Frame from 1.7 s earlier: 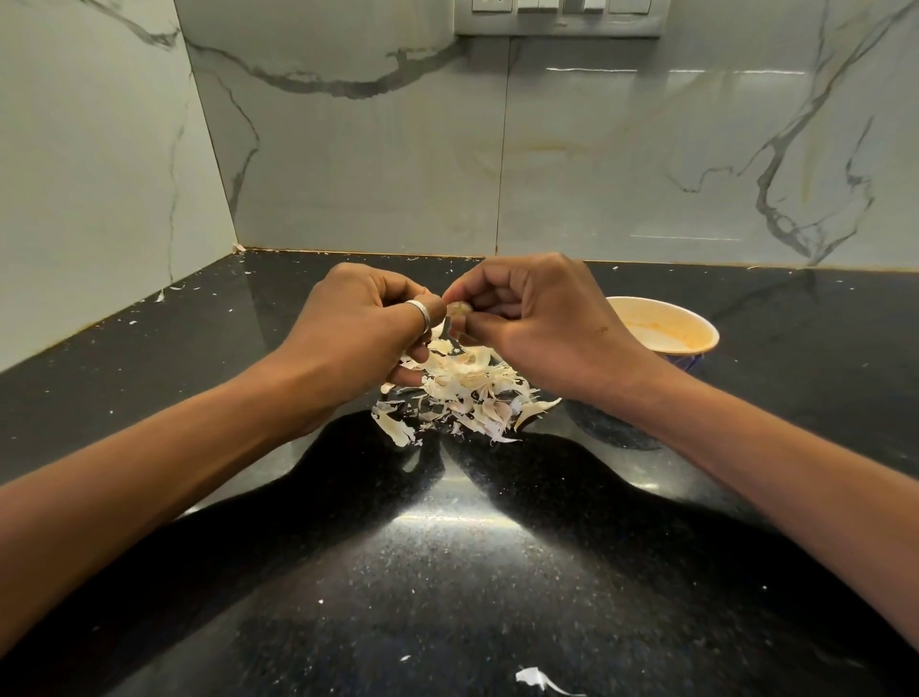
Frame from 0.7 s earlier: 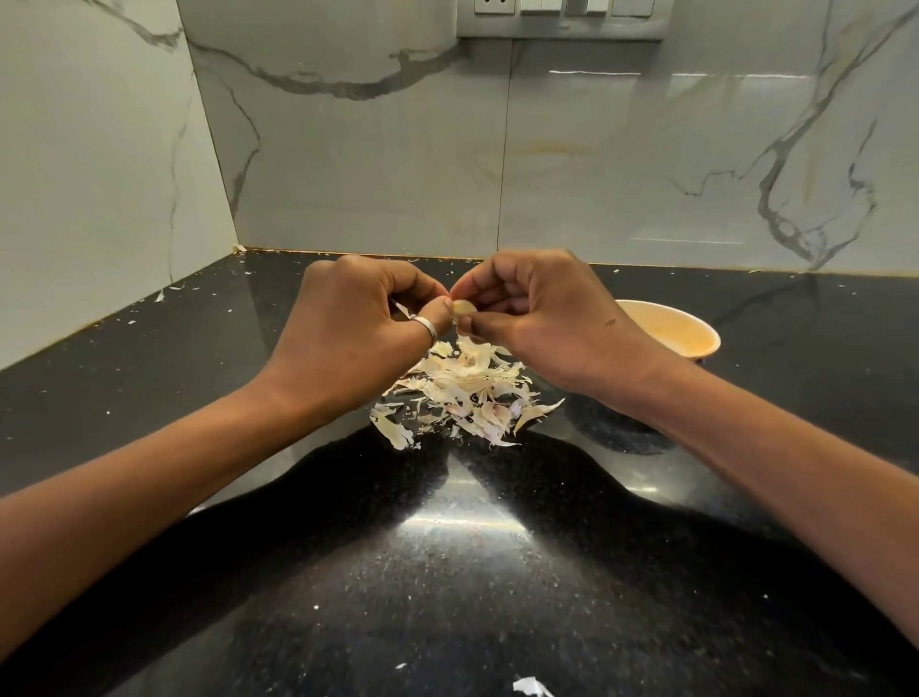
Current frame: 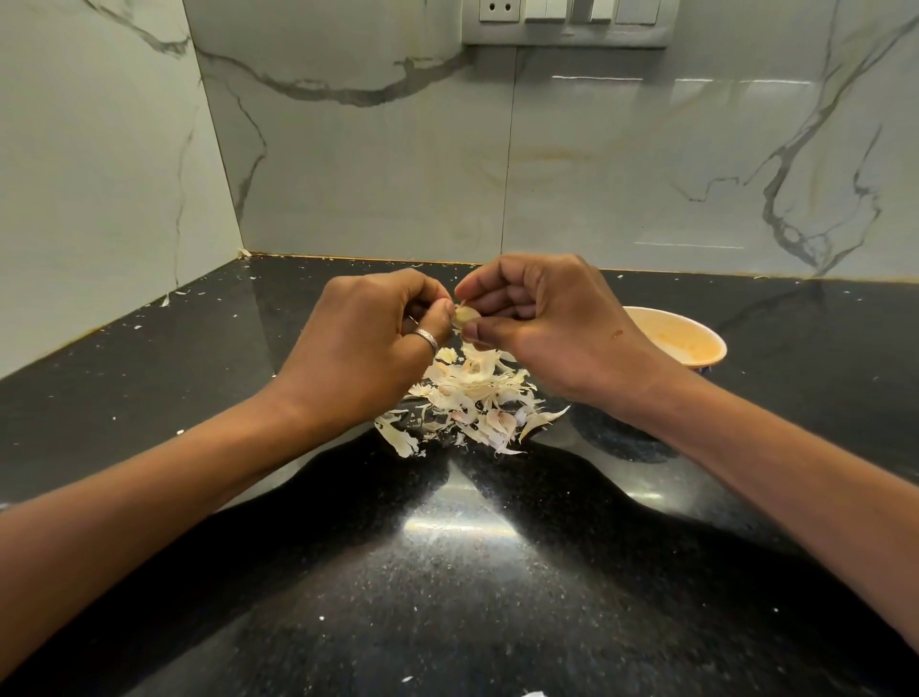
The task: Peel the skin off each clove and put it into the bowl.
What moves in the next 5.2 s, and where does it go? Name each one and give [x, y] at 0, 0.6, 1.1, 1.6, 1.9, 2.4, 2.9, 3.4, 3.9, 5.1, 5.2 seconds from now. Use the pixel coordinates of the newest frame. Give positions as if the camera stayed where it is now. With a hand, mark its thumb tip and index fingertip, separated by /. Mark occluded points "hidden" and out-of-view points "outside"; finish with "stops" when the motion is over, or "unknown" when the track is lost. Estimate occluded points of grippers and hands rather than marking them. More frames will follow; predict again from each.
garlic clove: [465, 316] [467, 312] [470, 328] [466, 324] [471, 303] [481, 282] [479, 283] [470, 310] stops
left hand: [449, 301]/[452, 308] [459, 303]/[456, 306] [457, 317]/[461, 317] [447, 308]/[452, 321] [434, 309]/[444, 326] [441, 320]/[445, 338] [462, 334]/[445, 344] [458, 302]/[461, 294] [466, 311]/[460, 313] [463, 305]/[461, 298] [462, 310]/[464, 304]
right hand: [463, 335]/[459, 301] [465, 325]/[464, 298] [466, 344]/[465, 325] [467, 345]/[465, 323] [472, 321]/[471, 297] [482, 297]/[483, 272] [482, 302]/[482, 278] [467, 323]/[453, 300] [466, 326]/[456, 305] [463, 328]/[463, 304] [459, 333]/[460, 310]

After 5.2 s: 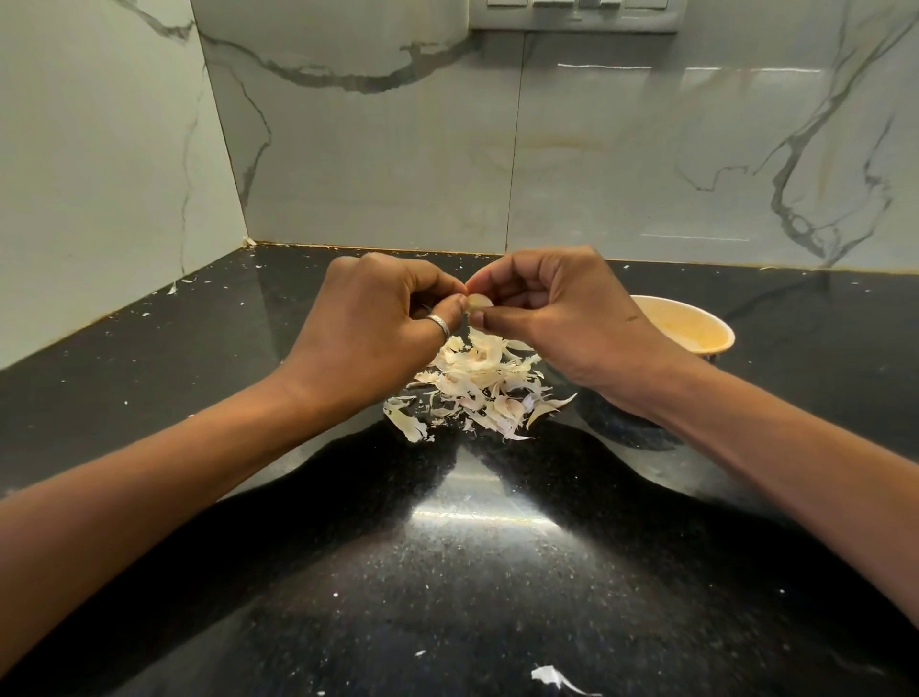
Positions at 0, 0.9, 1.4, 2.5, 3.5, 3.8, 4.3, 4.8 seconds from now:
left hand: [470, 297]/[473, 291] [461, 299]/[461, 302] [455, 291]/[449, 302] [473, 293]/[460, 303] [429, 260]/[423, 276] [458, 309]/[474, 251] [468, 311]/[477, 294] [461, 294]/[434, 326]
right hand: [468, 321]/[468, 297] [472, 329]/[456, 291] [470, 321]/[453, 291] [472, 316]/[461, 316] [486, 323]/[472, 291] [487, 322]/[477, 282] [483, 332]/[469, 293] [494, 332]/[474, 286]

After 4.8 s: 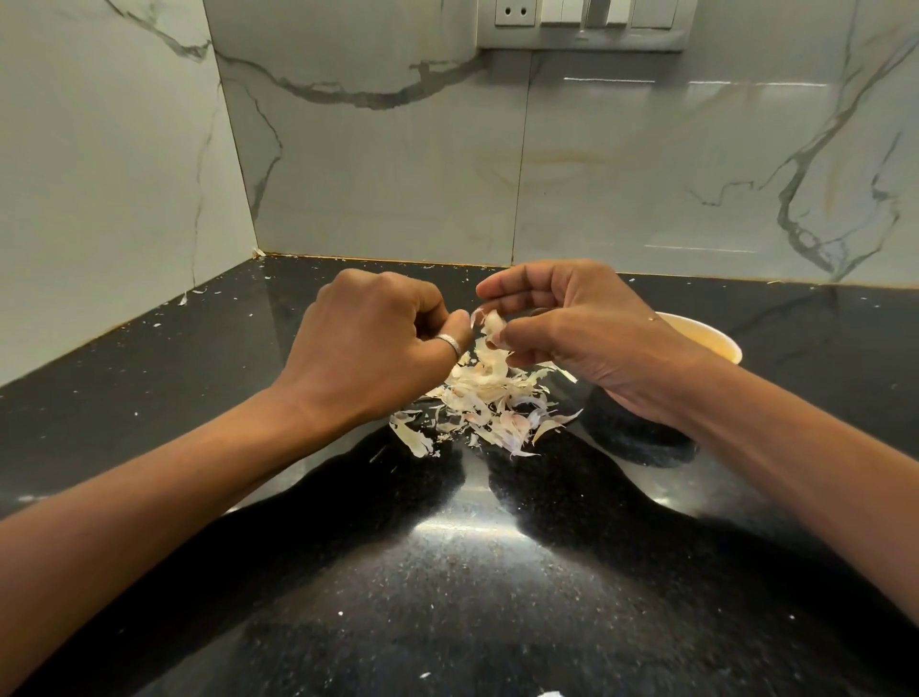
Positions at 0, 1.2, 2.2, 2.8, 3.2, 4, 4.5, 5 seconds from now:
garlic clove: [494, 326] [490, 328] [494, 321] [483, 311] stops
left hand: [468, 310]/[441, 341] [475, 342]/[495, 286] [471, 338]/[457, 340] [482, 315]/[476, 303] [478, 334]/[479, 309] [472, 324]/[490, 301] [481, 316]/[479, 317] [481, 322]/[478, 324]
right hand: [500, 347]/[480, 302] [493, 345]/[480, 304] [496, 334]/[490, 302] [491, 294]/[479, 325] [490, 300]/[478, 324] [488, 320]/[479, 315] [493, 307]/[482, 322] [488, 308]/[484, 319]

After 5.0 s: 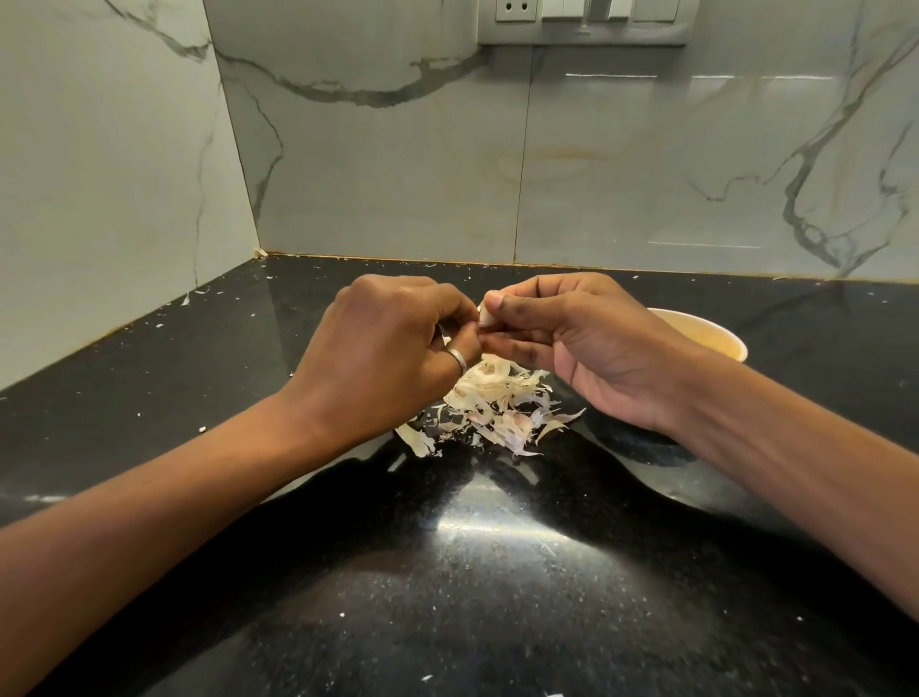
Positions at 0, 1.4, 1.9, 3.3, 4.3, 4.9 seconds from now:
left hand: [483, 321]/[480, 323] [465, 318]/[476, 340] [462, 323]/[475, 338] [487, 312]/[471, 326] [488, 311]/[481, 311] [455, 316]/[459, 307]

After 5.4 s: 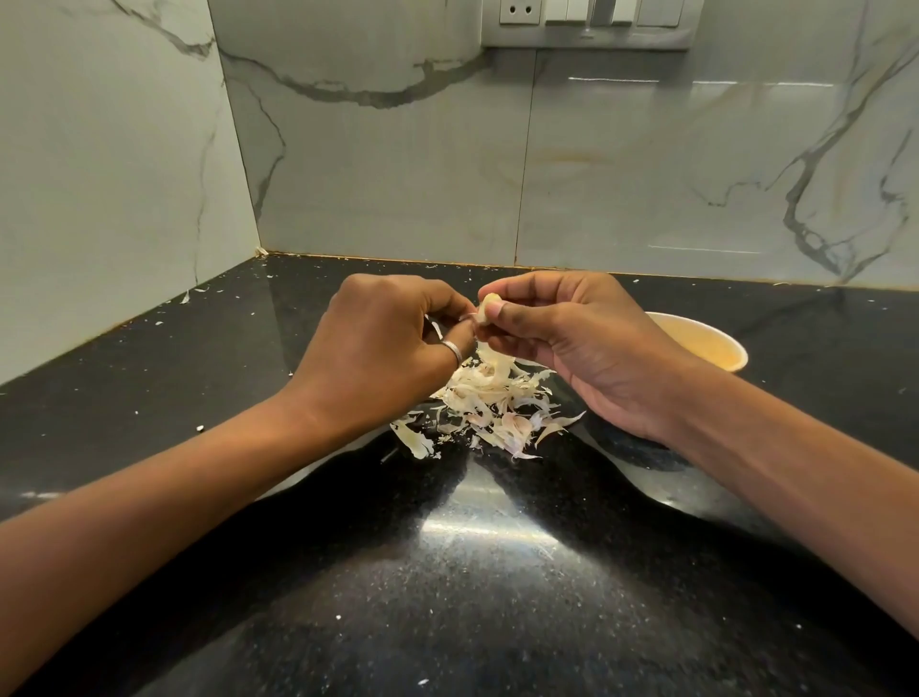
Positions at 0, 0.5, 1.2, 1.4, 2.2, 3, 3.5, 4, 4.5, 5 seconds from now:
left hand: [485, 317]/[481, 315] [471, 317]/[470, 326] [455, 287]/[445, 329] [456, 303]/[466, 299] [463, 318]/[460, 326] [468, 329]/[471, 309] [475, 320]/[470, 317] [484, 315]/[472, 325] [483, 308]/[487, 308] [483, 308]/[486, 314]
right hand: [492, 317]/[482, 305] [491, 328]/[475, 313] [504, 324]/[481, 305] [508, 320]/[486, 301] [503, 315]/[487, 293] [500, 306]/[490, 290] [498, 322]/[481, 307] [508, 301]/[495, 289] [491, 308]/[485, 295] [492, 306]/[486, 303]

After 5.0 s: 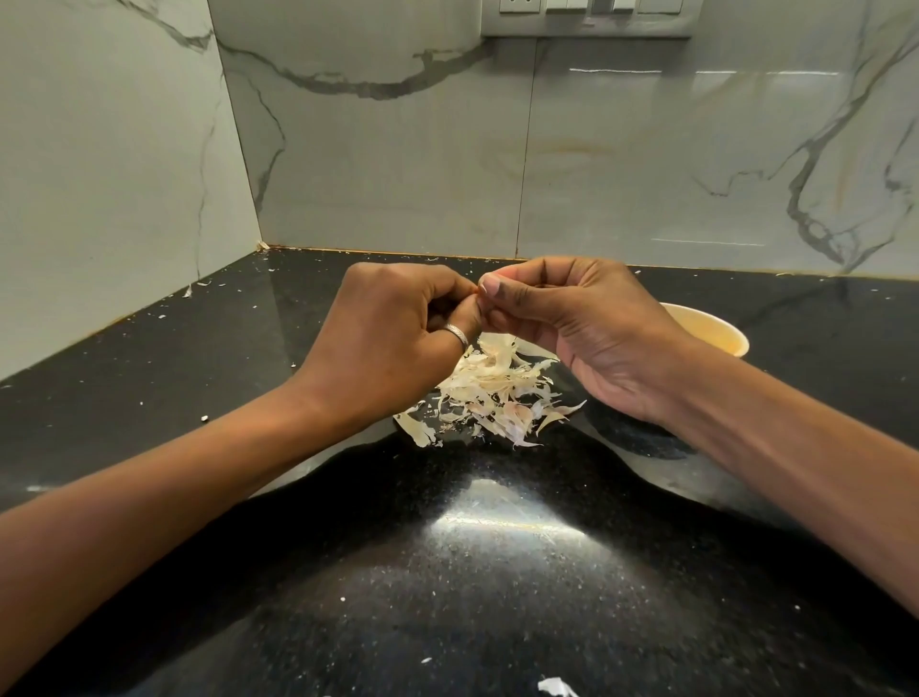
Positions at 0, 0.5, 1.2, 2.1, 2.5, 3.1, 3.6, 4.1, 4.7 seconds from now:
garlic clove: [485, 292] [483, 283] [484, 289] [485, 303] [483, 300] [488, 308] [486, 317] [484, 315] [488, 308]
left hand: [484, 297]/[487, 304] [478, 283]/[476, 280] [483, 287]/[480, 269] [476, 288]/[476, 293] [461, 299]/[476, 280] [476, 305]/[482, 306] [475, 309]/[481, 312] [459, 313]/[473, 318] [447, 296]/[458, 286]
right hand: [493, 295]/[487, 293] [496, 297]/[480, 270] [487, 314]/[480, 283] [478, 322]/[478, 275] [480, 321]/[482, 285] [473, 321]/[473, 301] [475, 324]/[471, 309] [471, 329]/[472, 312] [476, 326]/[481, 302]

